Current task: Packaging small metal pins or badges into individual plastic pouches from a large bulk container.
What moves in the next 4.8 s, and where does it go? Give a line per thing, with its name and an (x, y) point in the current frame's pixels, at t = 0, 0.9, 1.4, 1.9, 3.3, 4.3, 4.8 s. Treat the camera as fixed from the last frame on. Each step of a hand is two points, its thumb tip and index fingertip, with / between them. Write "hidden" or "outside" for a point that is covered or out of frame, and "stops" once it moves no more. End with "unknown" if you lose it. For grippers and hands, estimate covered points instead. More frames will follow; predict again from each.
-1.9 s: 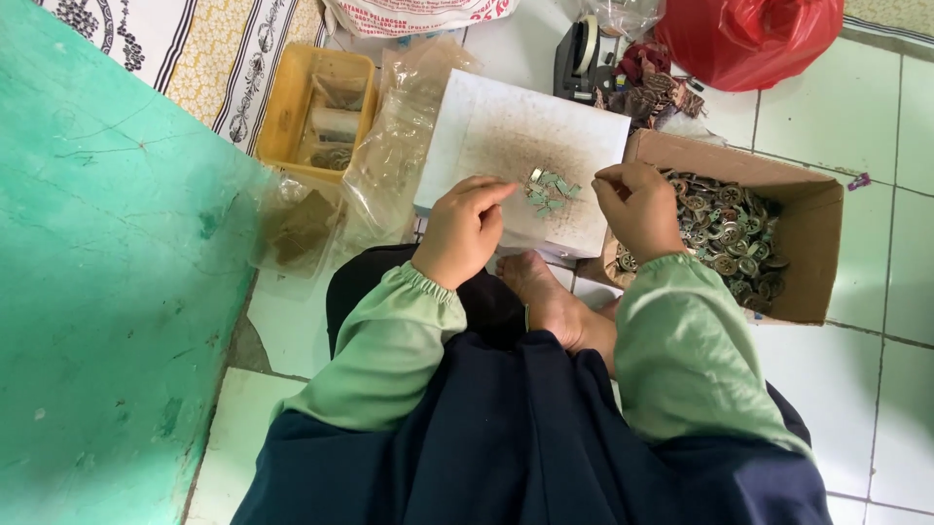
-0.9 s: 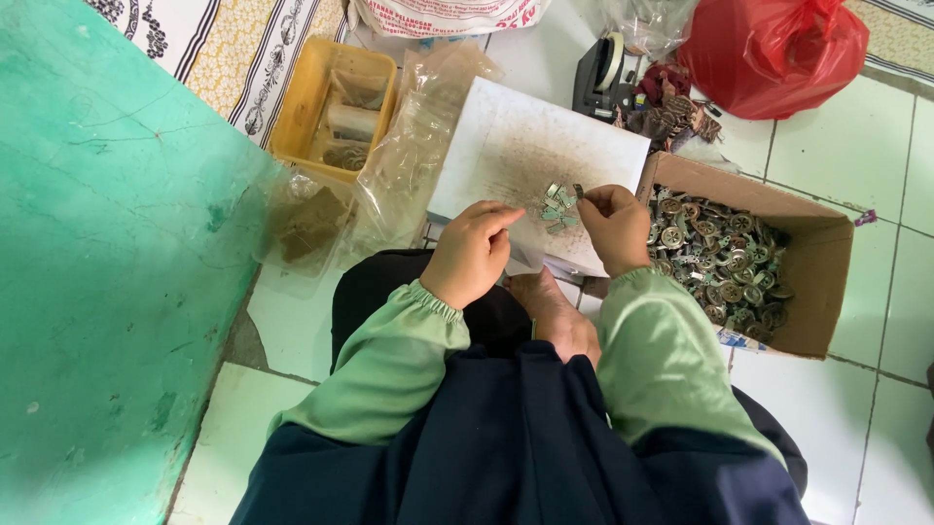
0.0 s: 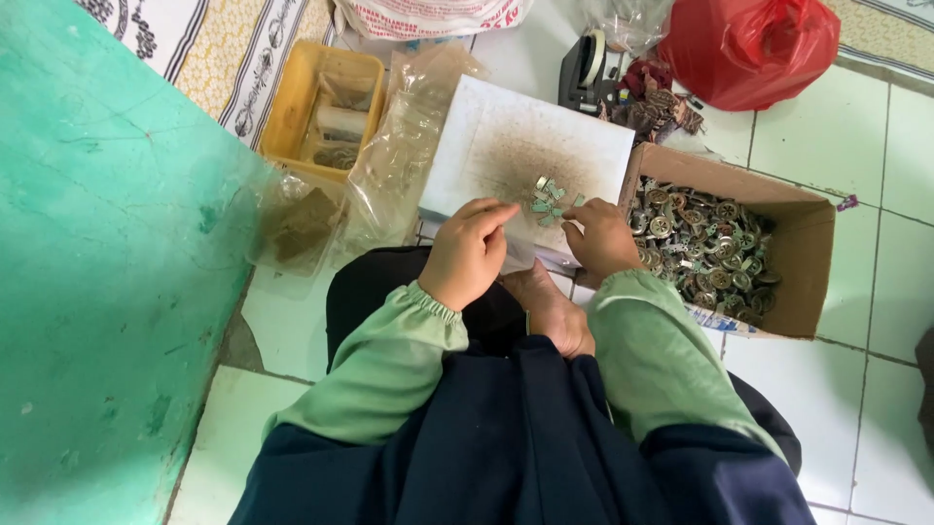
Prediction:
left hand: (498, 228)/(519, 204) (499, 230)/(520, 210) (505, 230)/(525, 211) (514, 236)/(536, 220) (486, 231)/(508, 209) (513, 230)/(534, 213) (506, 232)/(533, 208)
right hand: (567, 222)/(565, 214) (549, 255)/(548, 238) (573, 239)/(565, 237) (537, 249)/(532, 237) (550, 220)/(552, 210) (538, 236)/(536, 219) (590, 211)/(587, 203)

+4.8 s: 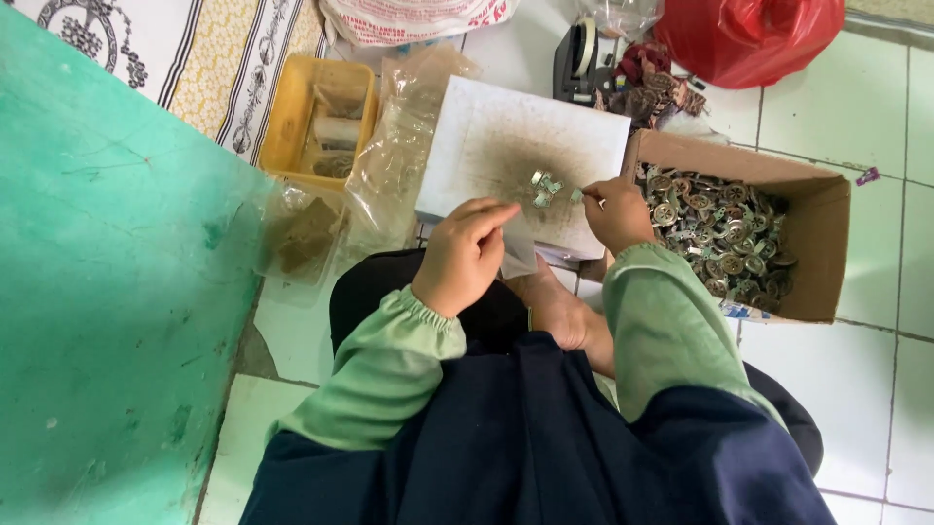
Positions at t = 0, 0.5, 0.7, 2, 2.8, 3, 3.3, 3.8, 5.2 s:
left hand: (495, 227)/(520, 201) (491, 226)/(513, 205) (493, 226)/(515, 204) (479, 229)/(499, 209) (482, 232)/(502, 209) (485, 234)/(506, 212) (489, 234)/(508, 212) (489, 233)/(512, 209) (482, 239)/(502, 218)
right hand: (588, 198)/(585, 190) (561, 189)/(572, 184) (564, 189)/(572, 185) (557, 212)/(551, 200) (548, 248)/(552, 225) (549, 244)/(551, 237) (568, 219)/(565, 212) (587, 209)/(574, 200) (551, 240)/(546, 235)

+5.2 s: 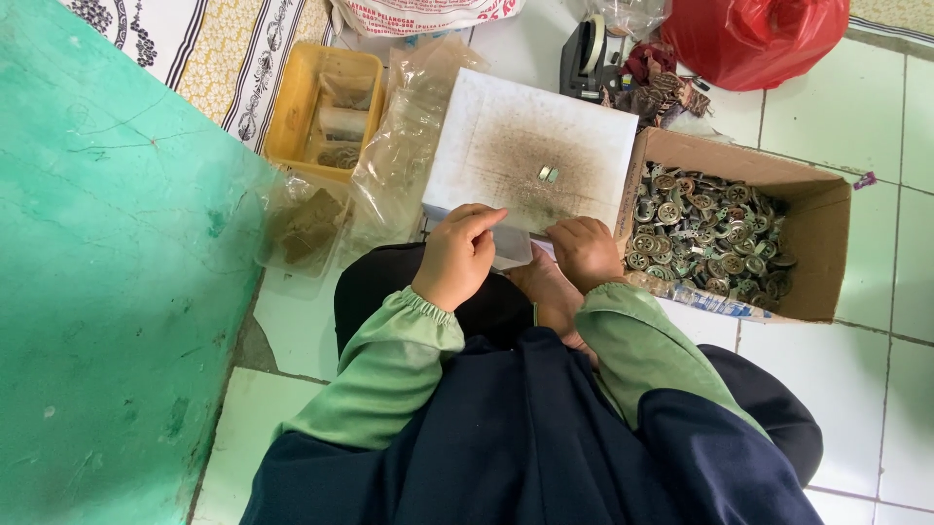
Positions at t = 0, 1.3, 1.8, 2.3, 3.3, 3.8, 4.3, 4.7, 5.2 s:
small clear plastic pouch: (512, 246) (504, 248) (501, 244) (502, 240) (607, 289) (663, 147) (575, 212) (570, 202) (561, 195)
left hand: (486, 231)/(507, 210) (477, 230)/(497, 205) (475, 231)/(497, 208) (482, 221)/(504, 203) (571, 268)/(566, 261) (617, 135)/(633, 129) (521, 241)/(528, 240) (550, 203)/(574, 184) (547, 206)/(558, 175)
right hand: (553, 236)/(547, 230) (547, 192)/(537, 177) (556, 187)/(562, 183) (520, 226)/(515, 223) (653, 268)/(660, 255) (711, 160)/(717, 143) (591, 270)/(589, 263) (577, 209)/(578, 189) (549, 215)/(563, 183)

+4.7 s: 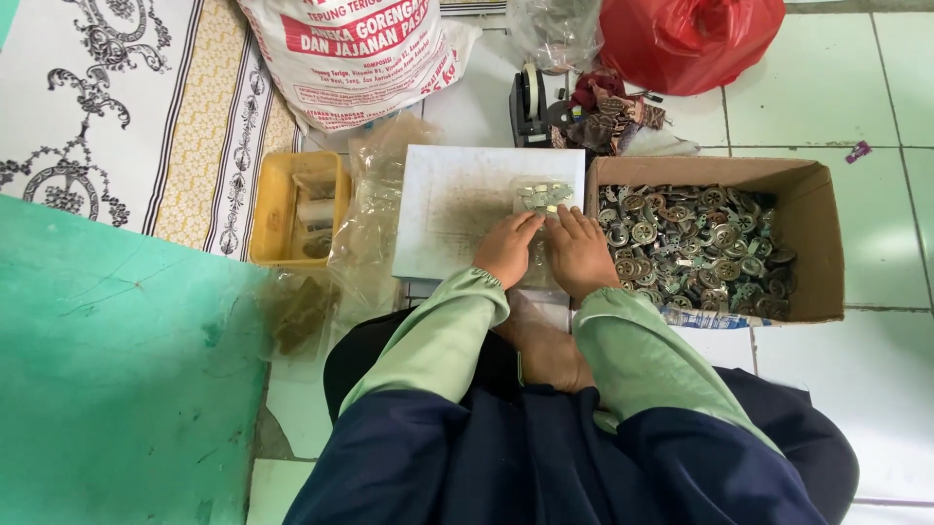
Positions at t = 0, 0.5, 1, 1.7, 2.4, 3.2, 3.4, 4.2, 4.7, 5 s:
left hand: (524, 239)/(544, 215) (526, 239)/(530, 206) (514, 273)/(523, 263) (526, 300)/(525, 287) (523, 275)/(526, 251) (531, 289)/(537, 249) (532, 288)/(533, 253) (521, 270)/(526, 257) (535, 275)/(528, 274) (527, 286)/(524, 274)
right hand: (551, 239)/(548, 218) (529, 248)/(538, 213) (535, 262)/(541, 230) (577, 296)/(565, 285) (565, 262)/(581, 276) (540, 290)/(548, 244) (545, 290)/(547, 255) (563, 273)/(565, 258) (557, 272)/(564, 260) (551, 295)/(551, 273)

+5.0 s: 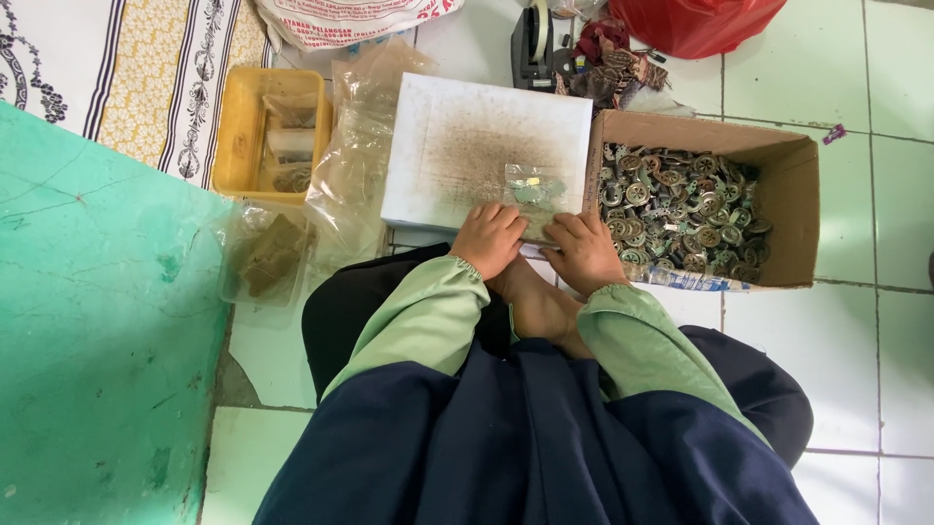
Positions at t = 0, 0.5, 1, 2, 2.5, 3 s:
left hand: (521, 239)/(520, 226) (514, 220)/(513, 205) (527, 249)/(534, 214) (509, 257)/(531, 217) (530, 226)/(524, 223) (527, 200)/(519, 205)
right hand: (543, 250)/(546, 228) (556, 223)/(557, 212) (552, 217)/(554, 202) (521, 264)/(538, 210) (561, 176)/(559, 166) (563, 102)/(564, 104)

